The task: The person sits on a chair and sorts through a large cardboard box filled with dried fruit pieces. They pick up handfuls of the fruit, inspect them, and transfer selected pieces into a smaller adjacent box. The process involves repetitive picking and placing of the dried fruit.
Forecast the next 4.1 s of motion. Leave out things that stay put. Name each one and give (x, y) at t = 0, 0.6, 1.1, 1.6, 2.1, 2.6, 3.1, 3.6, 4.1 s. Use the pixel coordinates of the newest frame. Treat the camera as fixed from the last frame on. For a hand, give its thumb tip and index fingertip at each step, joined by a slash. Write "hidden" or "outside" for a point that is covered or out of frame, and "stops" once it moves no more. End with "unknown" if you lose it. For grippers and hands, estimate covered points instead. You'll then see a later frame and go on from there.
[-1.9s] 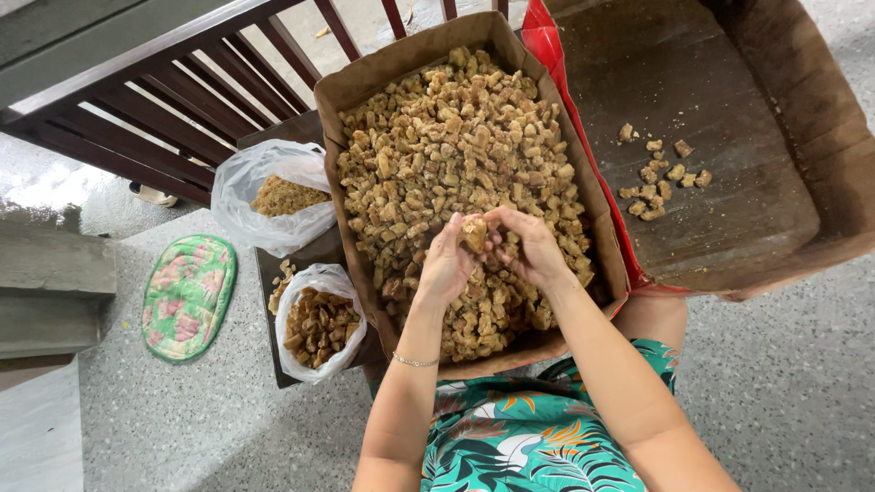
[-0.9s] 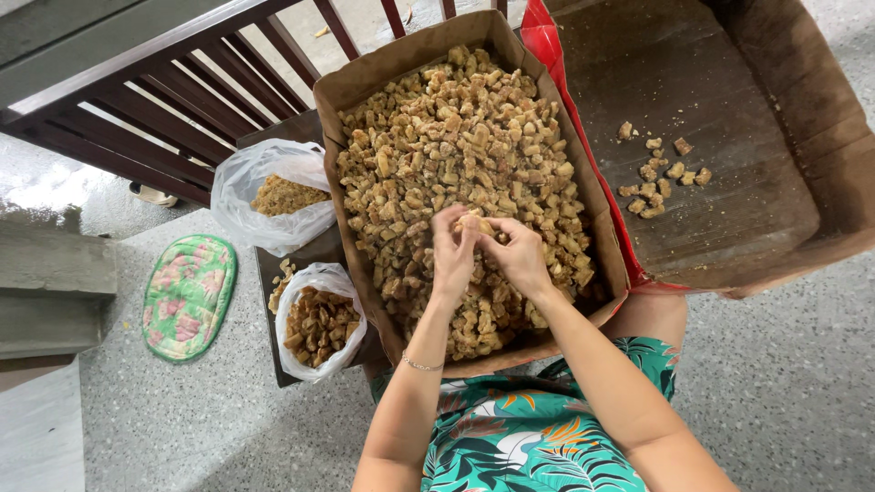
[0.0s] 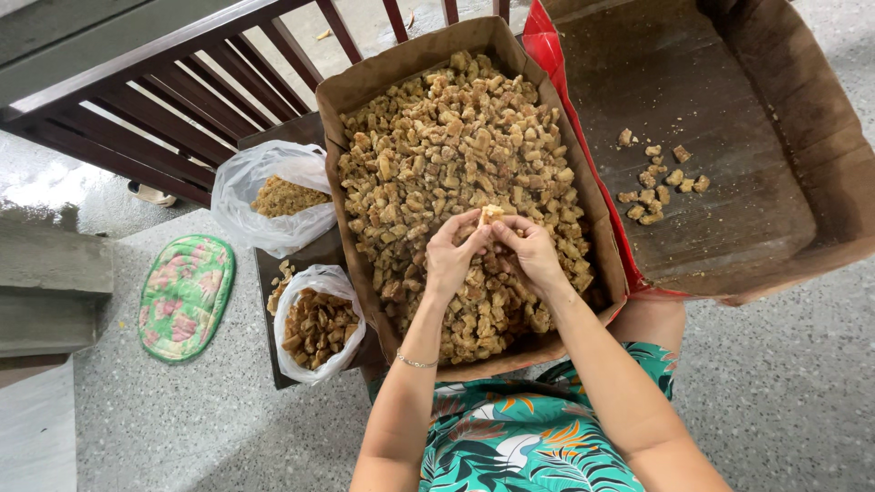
handful of dried fruit pieces: (514, 247) (521, 241) (516, 242) (511, 242) (507, 243) (502, 246) (653, 183) (661, 191) (661, 191)
handful of dried fruit pieces: hidden hidden hidden hidden hidden hidden (460, 227) (473, 228) (483, 227)
left hand: (488, 228)/(477, 209) (461, 220)/(476, 224) (479, 226)/(478, 225) (474, 229)/(479, 226) (456, 222)/(468, 222) (459, 217)/(465, 207) (445, 222)/(462, 212) (464, 224)/(470, 219) (435, 223)/(451, 218)
right hand: (499, 223)/(492, 225) (521, 220)/(510, 219) (486, 219)/(483, 214) (491, 222)/(483, 219) (518, 213)/(497, 211) (519, 214)/(492, 211) (676, 147)/(678, 146) (477, 236)/(478, 218) (499, 226)/(488, 213)

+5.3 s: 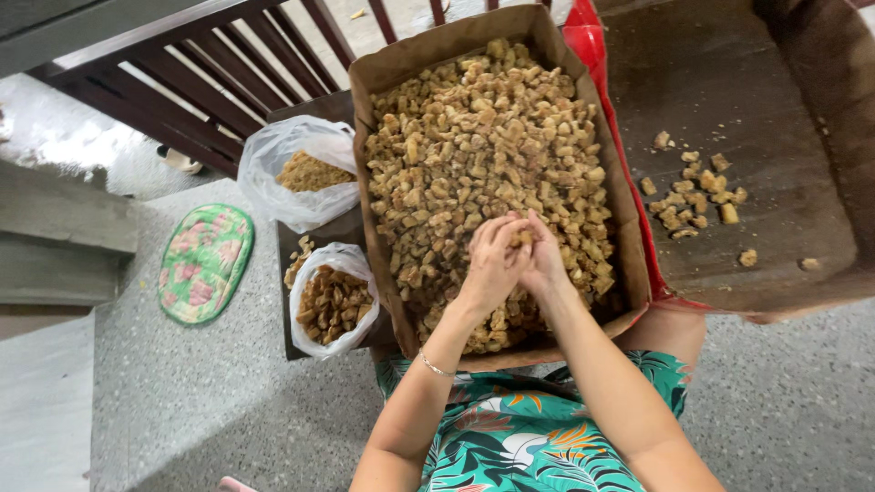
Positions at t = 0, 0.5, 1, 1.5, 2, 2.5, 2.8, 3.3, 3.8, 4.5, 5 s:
handful of dried fruit pieces: (520, 238) (539, 248) (508, 239) (505, 218) (525, 237) (673, 198) (703, 173) hidden hidden hidden hidden
handful of dried fruit pieces: hidden hidden hidden hidden hidden hidden hidden (464, 233) (503, 225) (517, 232) (514, 235)
left hand: (521, 244)/(523, 221) (406, 198)/(399, 188) (473, 217)/(479, 201) (497, 225)/(500, 217) (512, 239)/(514, 212) (404, 247)/(402, 225) (411, 277)/(407, 247) (451, 232)/(460, 216) (486, 223)/(500, 212) (487, 221)/(497, 214) (502, 221)/(510, 222)
right hand: (530, 212)/(512, 215) (545, 223)/(533, 216) (510, 216)/(498, 211) (513, 223)/(505, 215) (551, 207)/(518, 208) (668, 169)/(678, 167) (674, 160)/(720, 144) (522, 222)/(512, 212) (507, 239)/(509, 213) (534, 231)/(521, 220) (527, 234)/(516, 227)

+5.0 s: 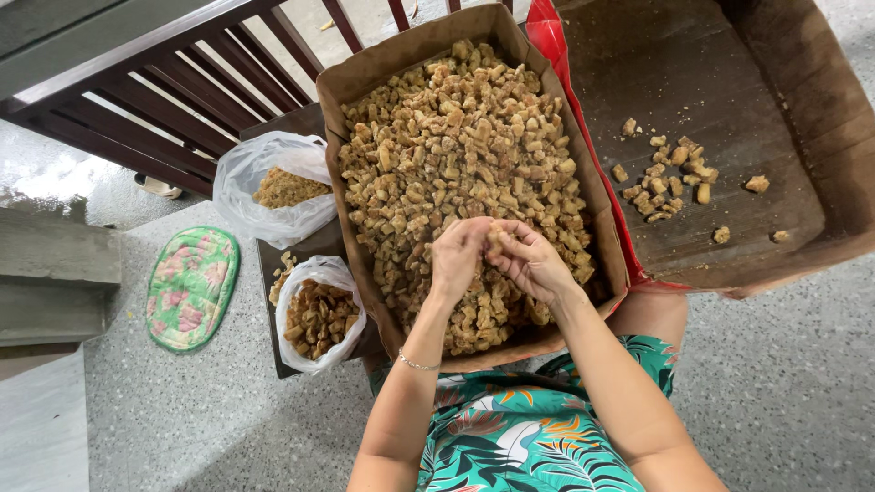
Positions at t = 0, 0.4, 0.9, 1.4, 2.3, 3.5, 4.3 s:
handful of dried fruit pieces: (494, 235) (490, 235) (484, 238) (472, 223) (503, 249) (683, 196) hidden
left hand: (480, 222)/(488, 222) (471, 219)/(480, 222) (450, 218)/(468, 230) (451, 213)/(465, 221) (493, 237)/(502, 228) (390, 266)/(384, 250) (445, 224)/(460, 221)
right hand: (506, 233)/(495, 227) (512, 223)/(487, 225) (506, 227)/(491, 239) (492, 223)/(479, 224) (497, 222)/(485, 214) (724, 156)/(738, 152) (537, 238)/(535, 227)

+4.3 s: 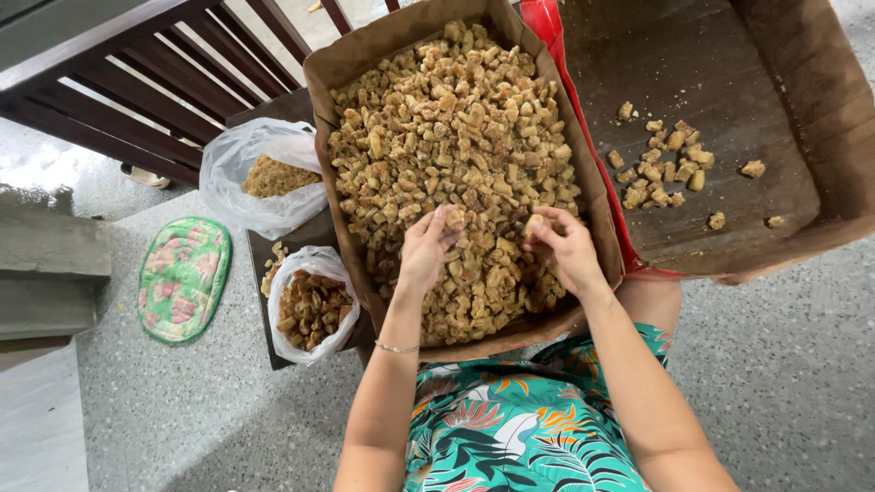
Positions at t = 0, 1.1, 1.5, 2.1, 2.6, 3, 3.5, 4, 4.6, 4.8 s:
handful of dried fruit pieces: (536, 227) (528, 223) (539, 234) (488, 231) (541, 230) (504, 243) (484, 241) (530, 211) (545, 233) (546, 230)
left hand: (442, 211)/(458, 207) (460, 229)/(463, 214) (457, 240)/(459, 236) (467, 222)/(478, 207) (455, 239)/(456, 226) (441, 227)/(451, 212) (455, 228)/(463, 219) (488, 239)/(487, 213) (490, 263)/(481, 245) (491, 271)/(485, 245)
right hand: (537, 225)/(534, 213) (538, 187)/(528, 200) (547, 205)/(534, 210) (506, 197)/(478, 202) (566, 196)/(537, 204) (505, 210)/(489, 212) (481, 227)/(472, 222) (544, 183)/(524, 186) (567, 198)/(549, 203) (564, 196)/(549, 202)

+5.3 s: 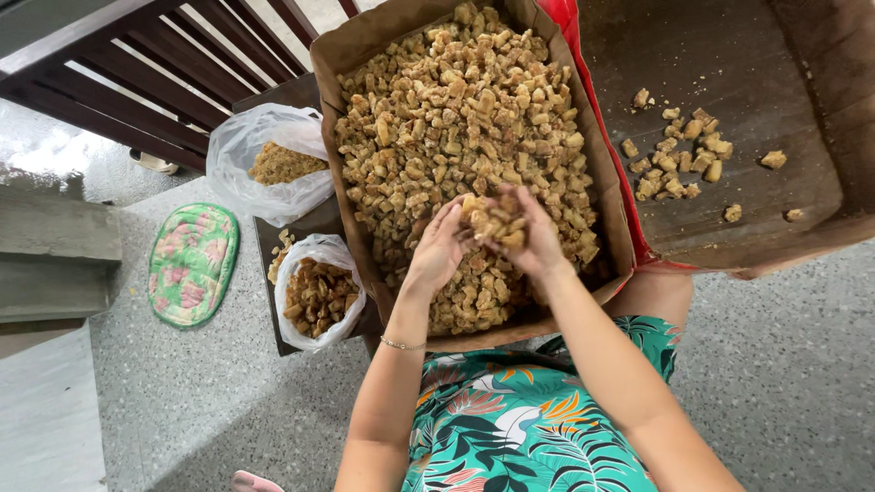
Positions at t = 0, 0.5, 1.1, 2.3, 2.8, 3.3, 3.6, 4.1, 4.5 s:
handful of dried fruit pieces: (498, 223) (494, 226) (499, 228) (496, 236) (634, 179) (666, 169) stops
handful of dried fruit pieces: hidden hidden hidden hidden hidden hidden hidden (458, 185) (478, 207)
left hand: (456, 209)/(474, 199) (460, 198)/(477, 210) (471, 205)/(478, 200) (473, 218)/(476, 190) (451, 227)/(416, 197) (468, 161)/(463, 142) (486, 122)/(487, 92) (464, 192)/(459, 172) (476, 215)/(474, 191)
right hand: (522, 188)/(498, 191) (517, 189)/(482, 188) (523, 194)/(492, 191) (514, 199)/(485, 205) (659, 139)/(648, 144) (614, 159)/(619, 154) (497, 225)/(505, 193) (500, 221)/(507, 194) (506, 179)/(481, 181)

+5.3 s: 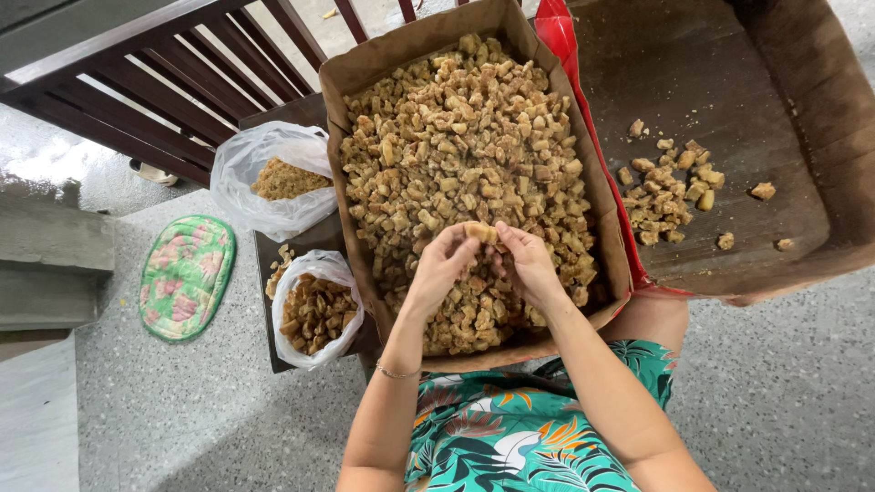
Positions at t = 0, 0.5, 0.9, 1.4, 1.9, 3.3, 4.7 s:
handful of dried fruit pieces: (480, 232) (479, 236) (502, 240) (484, 247) (490, 257) (499, 233) (501, 244)
left hand: (472, 240)/(477, 227) (460, 228)/(478, 238) (472, 230)/(488, 223) (476, 250)/(466, 211) (478, 254)/(481, 244) (468, 219)/(475, 213) (436, 207)/(437, 188)
right hand: (503, 225)/(488, 237) (496, 227)/(483, 239) (520, 211)/(492, 214) (489, 242)/(479, 238) (499, 239)/(488, 248) (514, 206)/(495, 200) (523, 211)/(494, 210)

